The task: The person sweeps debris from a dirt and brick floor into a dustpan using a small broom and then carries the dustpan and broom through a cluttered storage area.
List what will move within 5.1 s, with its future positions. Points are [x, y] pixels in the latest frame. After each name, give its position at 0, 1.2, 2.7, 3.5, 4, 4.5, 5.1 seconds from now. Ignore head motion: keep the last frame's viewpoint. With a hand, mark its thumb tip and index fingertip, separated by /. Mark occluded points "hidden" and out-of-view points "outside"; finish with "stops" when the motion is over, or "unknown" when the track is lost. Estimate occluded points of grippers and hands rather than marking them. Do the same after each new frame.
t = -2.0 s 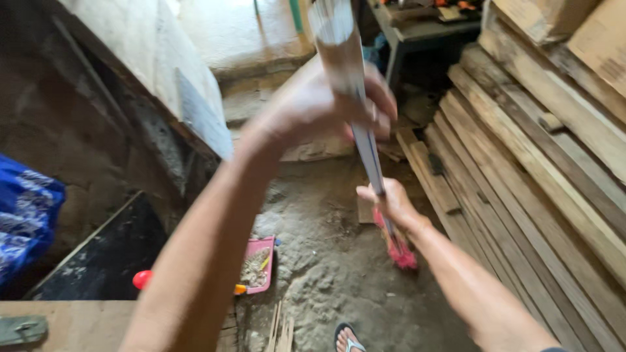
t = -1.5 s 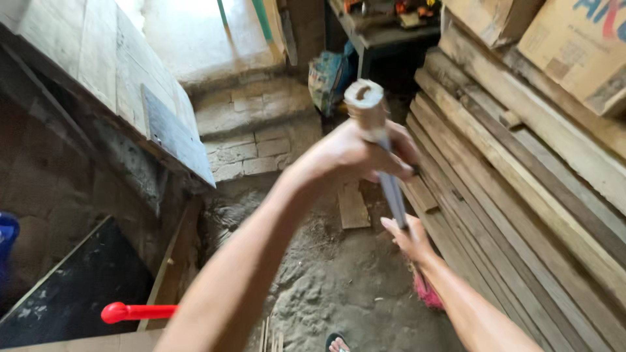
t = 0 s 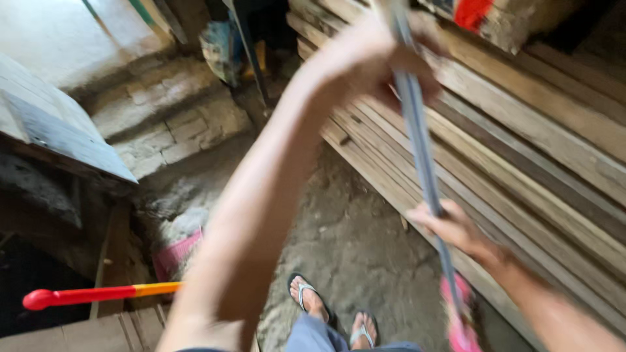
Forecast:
pink broom with blue handle: [430, 196] [320, 159] [232, 312] outside outside [286, 328] [249, 297]
left hand: [416, 61]/[420, 45] [301, 92]/[294, 81] outside outside outside [293, 325]/[266, 314] [216, 302]/[198, 297]
right hand: [414, 215]/[423, 225] [320, 176]/[323, 181] [262, 336]/[258, 336] outside outside [300, 326]/[296, 327] [261, 304]/[257, 305]

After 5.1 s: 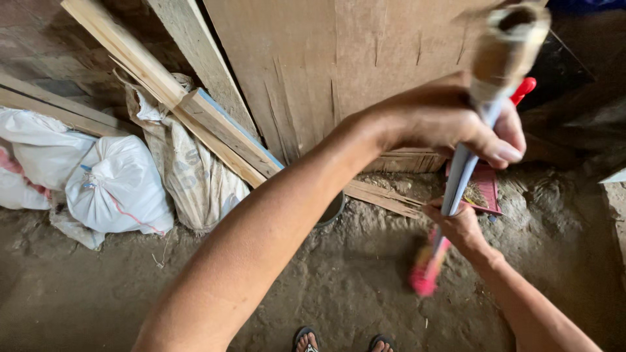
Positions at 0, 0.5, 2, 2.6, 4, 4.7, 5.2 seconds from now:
pink broom with blue handle: [453, 196] [279, 199] [495, 208] [608, 193] outside outside outside
right hand: [422, 208]/[423, 206] [247, 233]/[248, 227] [456, 214]/[455, 214] [544, 200]/[541, 206] outside outside outside

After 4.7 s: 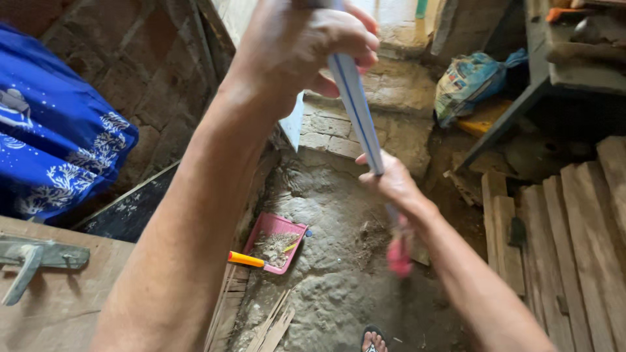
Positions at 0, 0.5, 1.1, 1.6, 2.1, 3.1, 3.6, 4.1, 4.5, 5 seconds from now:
pink broom with blue handle: [373, 156] [360, 161] [356, 163] [373, 171] [404, 181] [398, 194] [424, 178] [478, 199] [421, 198] [329, 235]
left hand: [366, 49]/[368, 42] [353, 91]/[347, 109] [367, 94]/[354, 100] [360, 101]/[356, 107] [376, 24]/[382, 46] [481, 91]/[465, 88] [469, 83]/[455, 88] [532, 164]/[518, 140] [289, 194]/[281, 194] [234, 250]/[209, 257]
right hand: [363, 179]/[361, 163] [356, 184]/[357, 174] [347, 183]/[349, 176] [365, 188]/[369, 181] [388, 193]/[395, 191] [376, 197]/[380, 196] [399, 194]/[419, 184] [435, 243]/[433, 237] [442, 200]/[442, 193] [350, 253]/[355, 252]

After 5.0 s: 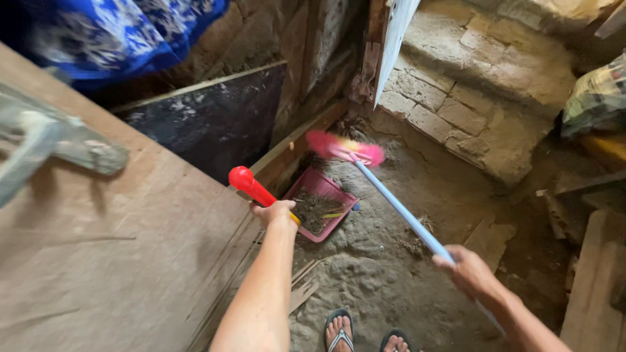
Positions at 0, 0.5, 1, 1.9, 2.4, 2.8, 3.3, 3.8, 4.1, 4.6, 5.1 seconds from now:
pink broom with blue handle: [416, 227] [474, 239] [504, 256] [521, 321] [456, 342] [483, 306] [502, 302] [462, 321] [477, 308] [506, 333] [455, 341]
pink dustpan with red and orange handle: [308, 210] [337, 220] [421, 281] [426, 284] [430, 294] [429, 293] [427, 291] [406, 288] [419, 299] [390, 309] [386, 313]
left hand: [292, 204]/[258, 202] [316, 204]/[310, 200] [404, 255]/[398, 247] [432, 264]/[430, 261] [428, 268]/[427, 264] [422, 269]/[419, 264] [421, 273]/[417, 266] [410, 267]/[407, 262] [405, 282]/[398, 270] [402, 291]/[401, 286] [393, 285]/[387, 279]
right hand: [443, 260]/[445, 259] [500, 292]/[506, 291] [531, 303]/[531, 298] outside outside outside/[504, 350] outside/[523, 349] outside/[480, 345] outside/[504, 345] outside outside

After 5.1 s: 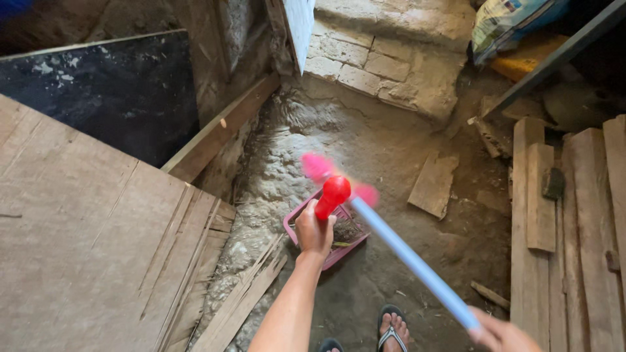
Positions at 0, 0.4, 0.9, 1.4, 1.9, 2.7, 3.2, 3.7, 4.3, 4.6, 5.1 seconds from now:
pink broom with blue handle: [416, 264] [392, 270] [447, 206] [469, 200] [388, 216] [423, 235] [442, 221] [473, 269] [412, 322] [437, 309] [414, 312]
pink dustpan with red and orange handle: [321, 233] [315, 235] [320, 228] [326, 183] [269, 156] [276, 193] [294, 219] [321, 293] [326, 288] [334, 291] [327, 301]
left hand: [333, 214]/[326, 209] [326, 214]/[318, 208] [291, 233]/[279, 232] [269, 194]/[259, 197] [225, 149]/[215, 159] [239, 171]/[231, 181] [250, 191]/[240, 198] [309, 249]/[297, 252] [358, 247]/[343, 245] [350, 250]/[336, 251] [344, 258]/[331, 259]
right hand: [468, 327]/[460, 309] [436, 322]/[429, 308] [481, 250]/[478, 242] [507, 238]/[508, 241] [432, 235]/[427, 228] [483, 263]/[470, 248] [464, 246]/[464, 245] [510, 317]/[501, 304] outside/[450, 343] outside/[478, 347] outside/[449, 343]

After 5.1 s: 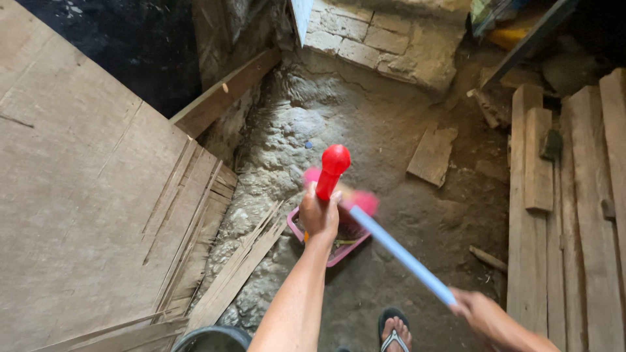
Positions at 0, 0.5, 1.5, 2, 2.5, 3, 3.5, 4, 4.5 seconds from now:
pink broom with blue handle: [411, 262] [439, 230] [378, 207] [539, 345] [397, 324] outside outside outside [521, 201]
pink dustpan with red and orange handle: [323, 233] [325, 229] [206, 178] [264, 212] [277, 337] outside outside [281, 284] [334, 57]
left hand: [340, 192]/[327, 193] [335, 193]/[321, 195] [149, 163]/[134, 173] [176, 132]/[159, 145] [128, 223]/[121, 249] [218, 316]/[193, 335] [252, 277]/[231, 290] [214, 139]/[207, 157] outside/[227, 10]
right hand: [453, 304]/[445, 290] [466, 277]/[465, 265] [416, 237]/[409, 227] outside/[571, 343] outside/[437, 347] outside outside outside [577, 205]/[568, 211]

